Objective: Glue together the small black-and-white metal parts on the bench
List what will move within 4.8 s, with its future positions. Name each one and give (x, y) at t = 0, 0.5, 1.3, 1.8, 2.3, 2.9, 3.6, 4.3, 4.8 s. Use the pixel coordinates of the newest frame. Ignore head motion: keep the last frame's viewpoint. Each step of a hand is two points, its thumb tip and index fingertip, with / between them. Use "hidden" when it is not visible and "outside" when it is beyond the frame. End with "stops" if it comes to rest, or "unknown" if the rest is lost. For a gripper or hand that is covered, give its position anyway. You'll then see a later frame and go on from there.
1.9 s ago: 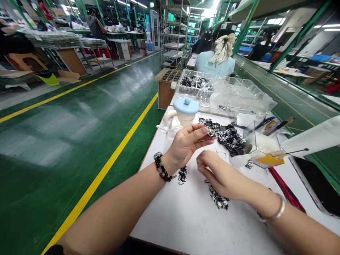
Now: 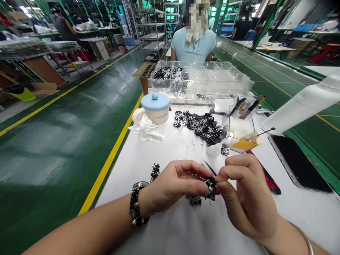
black-and-white metal ornament: (210, 188) (213, 195) (213, 201) (210, 206) (211, 207) (212, 215) (209, 192) (208, 183) (208, 183)
tiny black metal piece: (216, 181) (217, 186) (216, 192) hidden hidden hidden hidden hidden hidden
left hand: (212, 191)/(212, 177) (212, 200)/(213, 182) (211, 214)/(213, 187) (208, 223)/(210, 195) (210, 227)/(209, 200) (211, 230)/(212, 204) (203, 185)/(213, 180) (205, 179)/(208, 172) (206, 180)/(208, 174)
right hand: (223, 180)/(220, 182) (226, 185)/(224, 190) (224, 193)/(222, 195) (214, 200)/(207, 199) (215, 203)/(210, 204) (216, 207)/(213, 210) (284, 188)/(281, 183) (254, 186)/(259, 187) (257, 189)/(262, 187)

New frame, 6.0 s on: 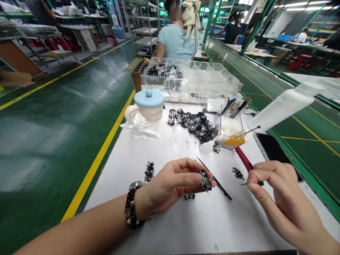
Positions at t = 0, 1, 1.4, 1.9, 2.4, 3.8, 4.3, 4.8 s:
black-and-white metal ornament: (206, 181) (204, 178) (202, 177) (203, 176) (202, 176) (204, 178) (202, 174) (209, 179)
tiny black metal piece: (244, 184) (210, 180) (208, 181) (209, 180) (208, 180) (210, 183) hidden hidden
left hand: (206, 179)/(206, 170) (204, 175)/(208, 171) (202, 173)/(207, 169) (203, 172)/(206, 170) (203, 171)/(206, 169) (203, 172)/(208, 170) (200, 171)/(207, 165) (201, 201)/(213, 169)
right hand: (252, 185)/(250, 184) (218, 181)/(213, 181) (214, 181)/(212, 183) (217, 181)/(211, 179) (215, 178)/(210, 178) (218, 182)/(212, 181) (218, 180)/(215, 159) (215, 185)/(210, 173)

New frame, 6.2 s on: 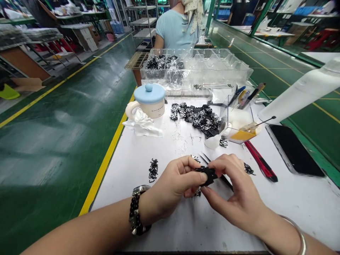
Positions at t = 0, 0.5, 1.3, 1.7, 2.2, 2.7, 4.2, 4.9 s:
black-and-white metal ornament: (208, 176) (209, 182) (204, 180) stops
white needle-tip glue bottle: (213, 142) (213, 142) (213, 142) (214, 142) (246, 131) (285, 174) (282, 185) (296, 155)
left hand: (214, 175)/(200, 174) (216, 185)/(201, 178) (202, 184)/(196, 175) stops
right hand: (205, 183)/(209, 175) (211, 188)/(207, 172) (231, 155)/(231, 146) (211, 147)/(218, 145) (255, 121)/(253, 136) (281, 173)/(286, 172) (275, 181)/(279, 188) (323, 156)/(303, 159)

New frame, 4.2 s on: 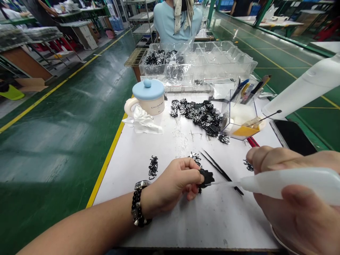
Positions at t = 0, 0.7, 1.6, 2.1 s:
white needle-tip glue bottle: (292, 184) (308, 150) (202, 139) (202, 139)
thin black applicator stick: (266, 118) (266, 118) (266, 118) (254, 161)
left hand: (202, 181)/(197, 174) (203, 182)/(198, 174) (205, 187)/(198, 178) (202, 185)/(199, 177)
right hand: (284, 179)/(286, 187) (339, 152)/(315, 155) (273, 110)/(292, 91) (263, 154)/(317, 130)

